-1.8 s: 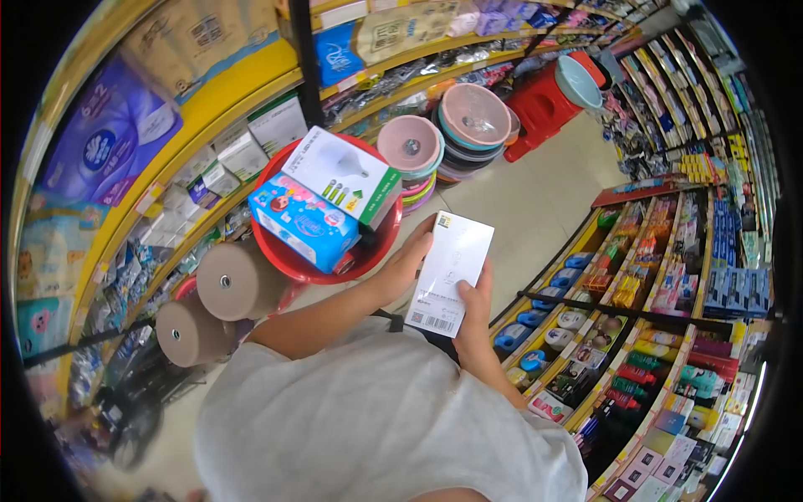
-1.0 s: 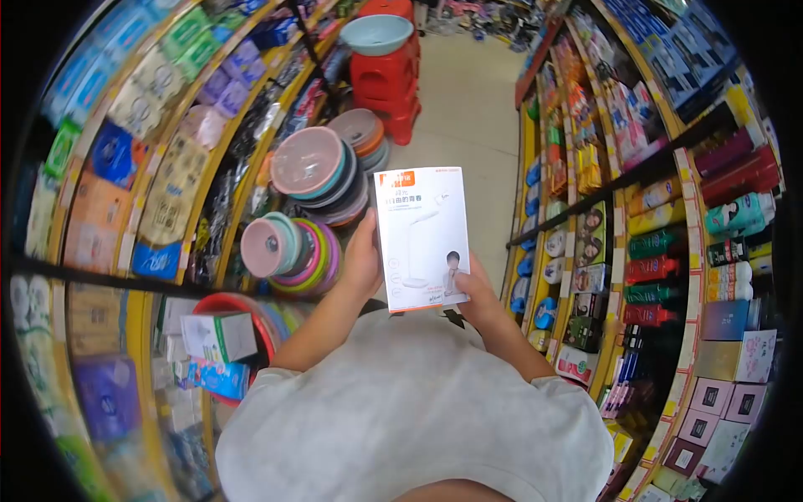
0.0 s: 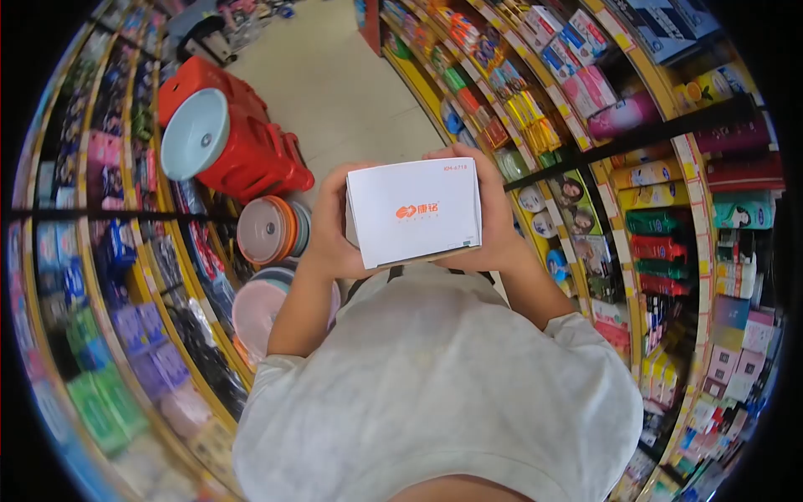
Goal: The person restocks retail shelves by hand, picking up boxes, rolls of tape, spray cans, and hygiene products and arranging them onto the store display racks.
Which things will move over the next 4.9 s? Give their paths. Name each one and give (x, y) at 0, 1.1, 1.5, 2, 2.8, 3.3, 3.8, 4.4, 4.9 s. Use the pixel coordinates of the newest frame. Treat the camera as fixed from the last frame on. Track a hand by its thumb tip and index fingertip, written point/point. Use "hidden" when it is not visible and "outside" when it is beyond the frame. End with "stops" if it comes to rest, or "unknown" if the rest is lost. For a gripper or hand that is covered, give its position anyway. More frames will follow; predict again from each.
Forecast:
white and orange desk lamp box: (414, 212) outside outside outside outside outside outside outside outside
left hand: (411, 253)/(368, 168) outside outside outside outside outside outside outside outside
right hand: (425, 251)/(452, 146) outside outside outside outside outside outside outside outside

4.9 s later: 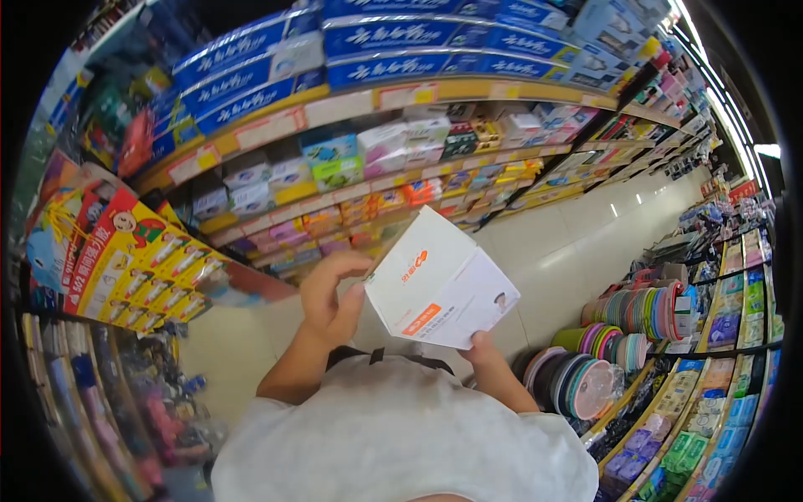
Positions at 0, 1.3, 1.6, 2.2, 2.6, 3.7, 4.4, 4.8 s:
white and orange desk lamp box: (439, 279) (594, 280) (616, 245) (642, 218) (671, 215) (682, 183) (684, 177) (692, 176)
left hand: (363, 290)/(362, 262) (587, 283)/(586, 248) (611, 237)/(607, 209) (648, 209)/(640, 185) (679, 205)/(670, 188) (684, 179)/(678, 166) (687, 174)/(681, 163) (696, 172)/(690, 163)
right hand: (475, 333)/(452, 295) (585, 316)/(587, 292) (607, 276)/(608, 258) (633, 248)/(630, 238) (664, 239)/(664, 228) (685, 194)/(681, 192) (686, 189)/(683, 185) (694, 188)/(690, 181)

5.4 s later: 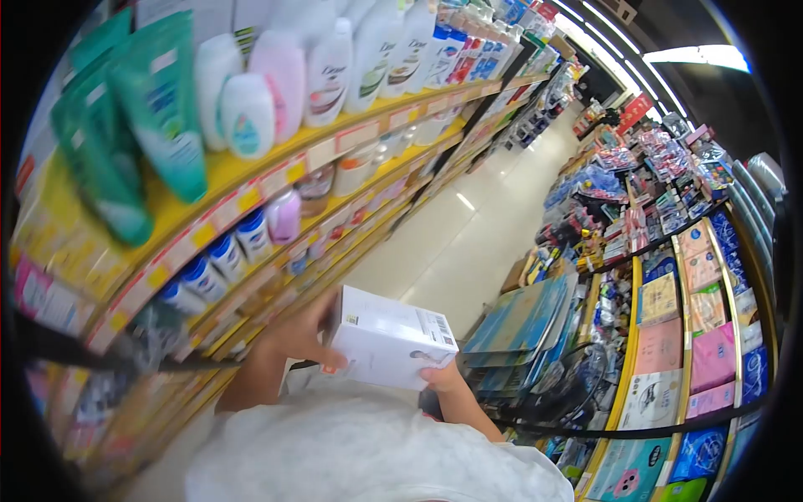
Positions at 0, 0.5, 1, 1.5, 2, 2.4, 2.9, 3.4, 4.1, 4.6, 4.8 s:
white and orange desk lamp box: (391, 338) (449, 238) (510, 199) (541, 171) (534, 129) (531, 123) (545, 115) (553, 113) (550, 105) stops
left hand: (345, 362)/(356, 294) (419, 237)/(428, 201) (508, 189)/(497, 166) (535, 146)/(527, 151) (532, 109)/(534, 115) (525, 103)/(526, 108) (539, 107)/(534, 108) (547, 108)/(542, 105) (547, 102)/(539, 99) (545, 101)/(535, 99) (543, 101)/(533, 100)
right hand: (419, 374)/(418, 327) (465, 280)/(462, 247) (522, 225)/(508, 207) (557, 180)/(537, 172) (538, 140)/(527, 139) (543, 132)/(533, 134) (547, 123)/(549, 113) (557, 118)/(557, 111) (555, 110)/(553, 102) stops

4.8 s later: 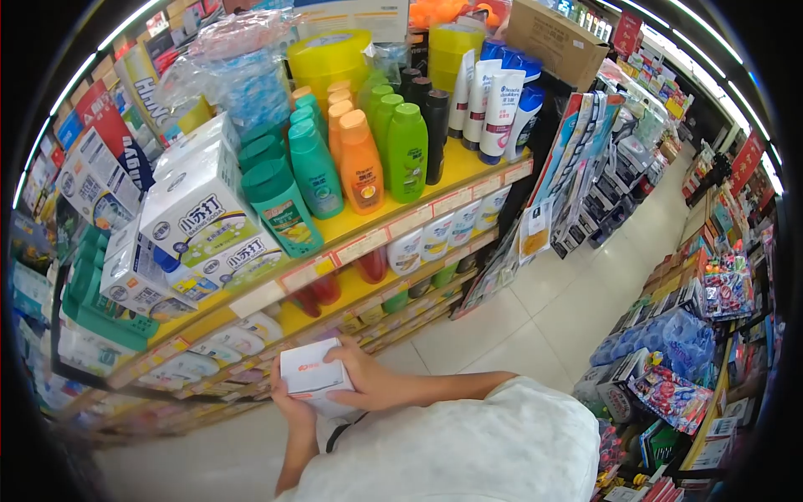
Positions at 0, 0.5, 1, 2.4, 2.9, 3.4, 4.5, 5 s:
white and orange desk lamp box: (317, 375) (315, 407) (281, 439) (153, 479) (122, 477) (127, 493) hidden hidden
left hand: (276, 379)/(286, 353) (273, 411)/(277, 387) (246, 445)/(250, 420) (169, 499)/(159, 488) (129, 482)/(123, 478) (124, 497)/(127, 494) unknown
right hand: (332, 395)/(327, 358) (327, 421)/(316, 390) (291, 456)/(278, 428) (140, 465)/(136, 455) (116, 471)/(111, 463) (104, 465)/(107, 465) unknown

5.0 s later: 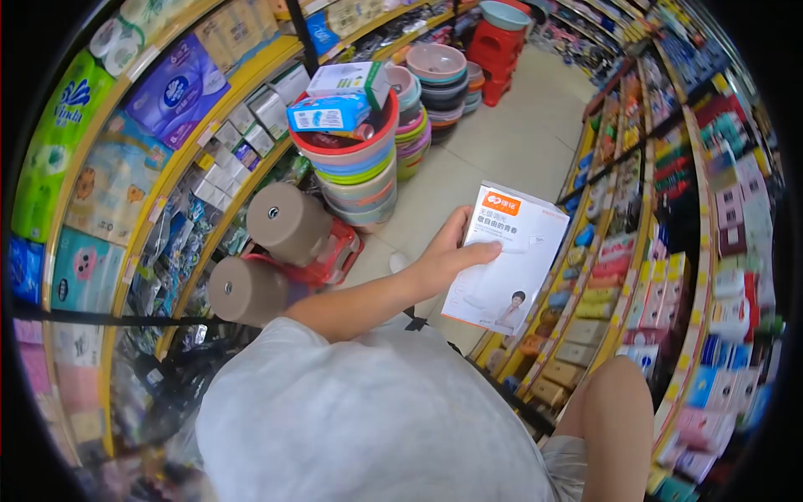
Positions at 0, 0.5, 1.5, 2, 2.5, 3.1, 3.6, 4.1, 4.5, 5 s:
white and orange desk lamp box: (506, 259) (372, 81) (325, 92) (324, 83) (328, 97) (326, 92) (325, 91) (307, 125) (305, 138) (306, 128)
white and green LED bulb box: (348, 82) (348, 82) (348, 70) (347, 66) (348, 65) (342, 53) (337, 44) (325, 56) (328, 76) (328, 37)
blue hygiene product pack: (327, 114) (327, 114) (327, 114) (356, 94) (359, 105) (355, 94) (354, 89) (330, 97) (325, 102) (323, 86)
left hand: (494, 246)/(495, 213) (353, 72)/(369, 74) (310, 93)/(291, 110) (314, 81)/(301, 98) (312, 99)/(316, 118) (311, 89)/(314, 110) (313, 89)/(308, 104) (289, 126)/(296, 127) (287, 141)/(293, 142) (288, 129)/(291, 134)
right hand: outside (545, 70)/(523, 30) (368, 66)/(367, 68) (367, 68)/(362, 68) (368, 64)/(363, 65) (364, 77)/(348, 59) (361, 66)/(346, 51) (353, 74)/(338, 57) (356, 73)/(349, 72) (364, 30)/(350, 44)

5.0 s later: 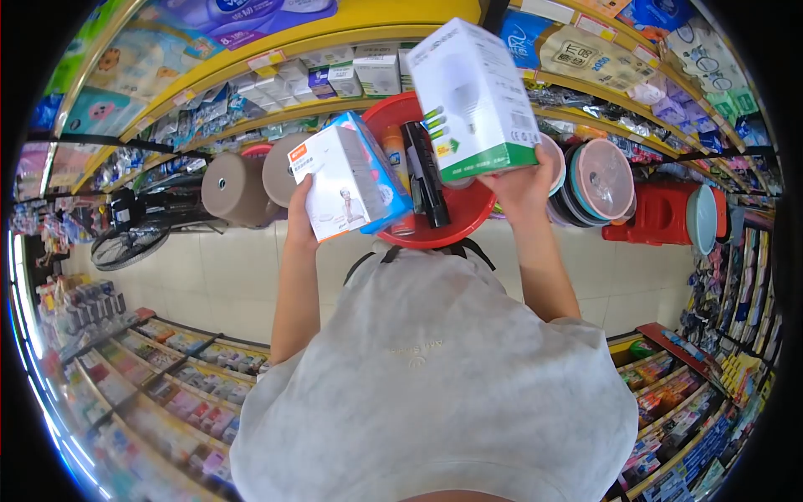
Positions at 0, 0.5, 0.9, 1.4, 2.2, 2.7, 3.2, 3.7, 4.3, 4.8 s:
white and orange desk lamp box: (339, 182) (271, 191) hidden hidden (323, 172) (341, 170) (362, 163) (390, 151) (378, 163) (387, 149)
white and green LED bulb box: (474, 103) (328, 174) (322, 180) (320, 179) (385, 171) (441, 170) (457, 157) (465, 161) (458, 158) (458, 161)
blue hygiene product pack: (383, 176) (382, 169) (381, 164) (380, 160) (363, 143) (348, 128) stops
roll of clear tape: hidden (452, 166) (449, 161) (450, 166) (500, 172) (504, 174) (511, 153) (520, 156) (518, 157) (503, 169)
small blue toothpaste box: hidden (432, 131) (432, 131) (433, 129) (460, 134) (480, 139) (512, 113) (513, 116) (512, 116) (502, 123)
left hand: (308, 178)/(324, 168) (292, 168)/(313, 150) (298, 165)/(322, 151) (296, 172)/(322, 159) (328, 166)/(313, 143) (443, 173)/(422, 136) (462, 167)/(446, 139) (482, 164)/(469, 145) (378, 177)/(348, 140) (407, 180)/(382, 122)
right hand: (539, 143)/(508, 126) (387, 230)/(400, 163) (442, 158)/(442, 134) (454, 162)/(449, 137) (489, 142)/(443, 141) (496, 145)/(486, 146) (517, 139)/(510, 133) (528, 131)/(500, 127) (527, 134)/(504, 128) (511, 144)/(501, 142)

